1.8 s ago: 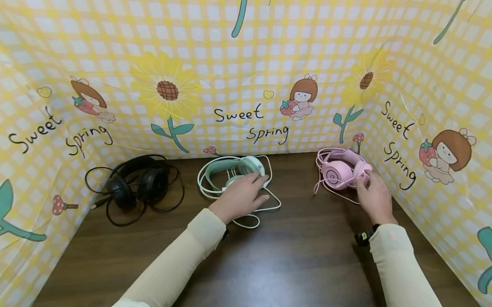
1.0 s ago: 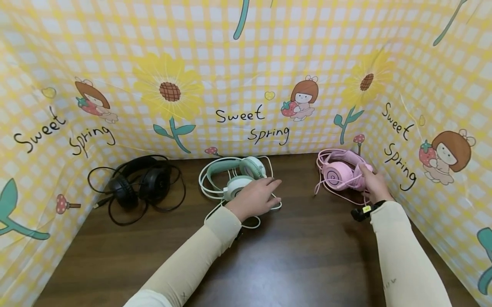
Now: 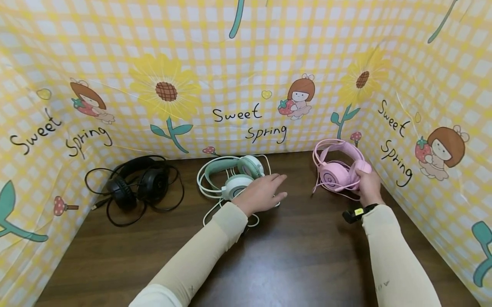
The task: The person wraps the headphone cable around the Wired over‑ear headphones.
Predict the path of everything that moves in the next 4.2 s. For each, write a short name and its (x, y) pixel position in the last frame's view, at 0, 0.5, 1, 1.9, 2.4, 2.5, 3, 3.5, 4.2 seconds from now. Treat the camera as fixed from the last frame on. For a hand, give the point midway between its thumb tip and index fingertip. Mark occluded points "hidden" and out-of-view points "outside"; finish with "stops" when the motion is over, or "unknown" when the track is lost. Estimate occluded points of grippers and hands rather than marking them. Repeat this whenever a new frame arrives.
pink wired over-ear headphones: (341, 166) (325, 165) (309, 167) (296, 171) (288, 175) (285, 176) (272, 176) (261, 178) (247, 177)
left hand: (278, 184) (274, 176) (272, 169) (263, 158) (253, 159) (250, 161) (236, 158) (224, 155) (214, 153)
right hand: (347, 169) (334, 166) (322, 166) (312, 170) (305, 172) (303, 172) (292, 170) (280, 165) (267, 164)

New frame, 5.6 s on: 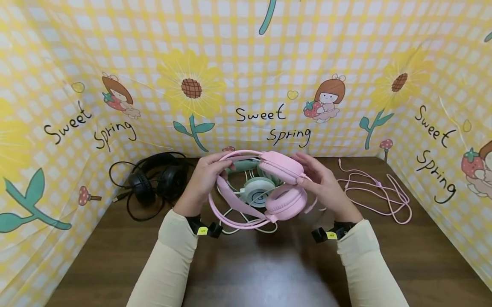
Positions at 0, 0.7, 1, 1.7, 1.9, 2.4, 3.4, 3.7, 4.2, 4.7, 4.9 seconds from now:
pink wired over-ear headphones: (260, 189) (253, 173) (250, 160) (253, 173) (257, 177) (265, 182) (273, 197) (272, 209) (271, 214) (271, 221) (270, 221)
left hand: (226, 157) (209, 148) (202, 144) (220, 148) (227, 152) (239, 157) (258, 170) (265, 179) (268, 186) (269, 191) (268, 192)
right hand: (288, 166) (298, 164) (293, 164) (283, 176) (286, 179) (289, 184) (285, 195) (280, 198) (278, 204) (279, 210) (278, 212)

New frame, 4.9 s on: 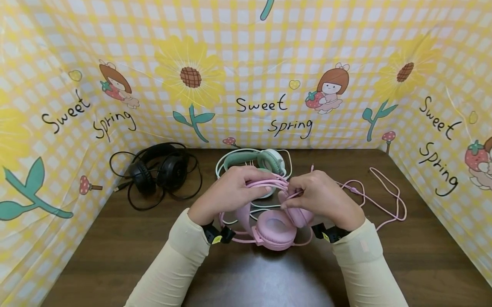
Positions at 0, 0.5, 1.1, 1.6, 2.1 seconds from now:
pink wired over-ear headphones: (270, 213) (264, 222) (263, 223) (262, 228) (264, 231)
left hand: (267, 185) (260, 195) (257, 197) (252, 200) (249, 195)
right hand: (278, 204) (277, 205) (282, 204) (287, 202) (293, 198)

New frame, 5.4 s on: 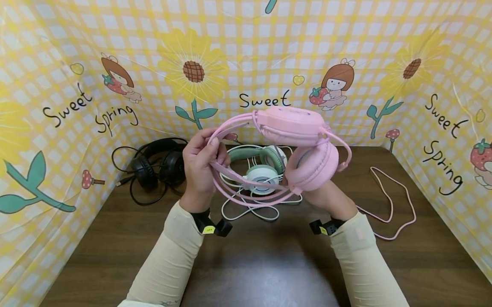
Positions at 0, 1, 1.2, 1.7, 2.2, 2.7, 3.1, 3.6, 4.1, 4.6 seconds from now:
pink wired over-ear headphones: (275, 154) (260, 144) (256, 144) (257, 153) (259, 155) (256, 159) (258, 162) (256, 171) (263, 181) (267, 191)
left hand: (212, 135) (206, 130) (207, 131) (213, 133) (215, 133) (220, 136) (223, 137) (229, 144) (241, 153) (248, 162)

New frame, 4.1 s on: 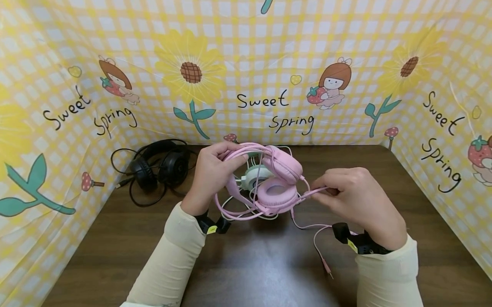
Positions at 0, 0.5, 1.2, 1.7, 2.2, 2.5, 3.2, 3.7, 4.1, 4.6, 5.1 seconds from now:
pink wired over-ear headphones: (261, 181) (265, 190) (272, 212) (271, 221) (271, 222) (271, 223) (270, 215) (273, 211) (273, 212) (276, 210) (277, 208)
left hand: (239, 153) (246, 162) (257, 181) (260, 193) (260, 200) (261, 201) (253, 193) (250, 186) (248, 186) (243, 180) (239, 174)
right hand: (302, 194) (304, 206) (301, 207) (299, 207) (299, 207) (297, 206) (301, 191) (292, 181) (286, 179) stops

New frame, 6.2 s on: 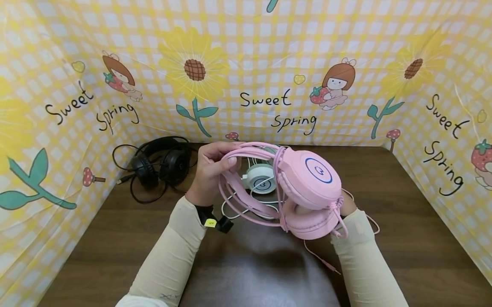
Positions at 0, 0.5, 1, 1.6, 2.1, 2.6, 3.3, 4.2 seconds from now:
pink wired over-ear headphones: (282, 188) (283, 179) (283, 173) (278, 161) (270, 151) (265, 148) (252, 142) (249, 147)
left hand: (231, 153) (227, 147) (226, 144) (217, 138) (209, 133) (205, 131) (195, 126) (204, 128)

